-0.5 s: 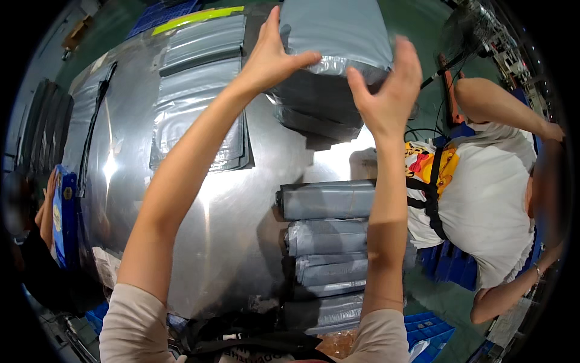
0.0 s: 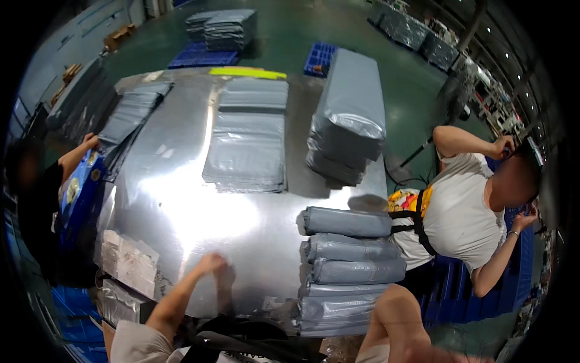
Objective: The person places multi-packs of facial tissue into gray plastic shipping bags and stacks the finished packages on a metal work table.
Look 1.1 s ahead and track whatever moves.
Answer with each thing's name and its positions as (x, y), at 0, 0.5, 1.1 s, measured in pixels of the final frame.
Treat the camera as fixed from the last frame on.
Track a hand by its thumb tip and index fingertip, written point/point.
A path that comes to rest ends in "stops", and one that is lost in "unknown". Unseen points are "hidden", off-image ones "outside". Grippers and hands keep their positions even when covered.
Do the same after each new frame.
left hand: (224, 261)/(222, 258) (189, 328)/(188, 324) (188, 299)/(189, 293)

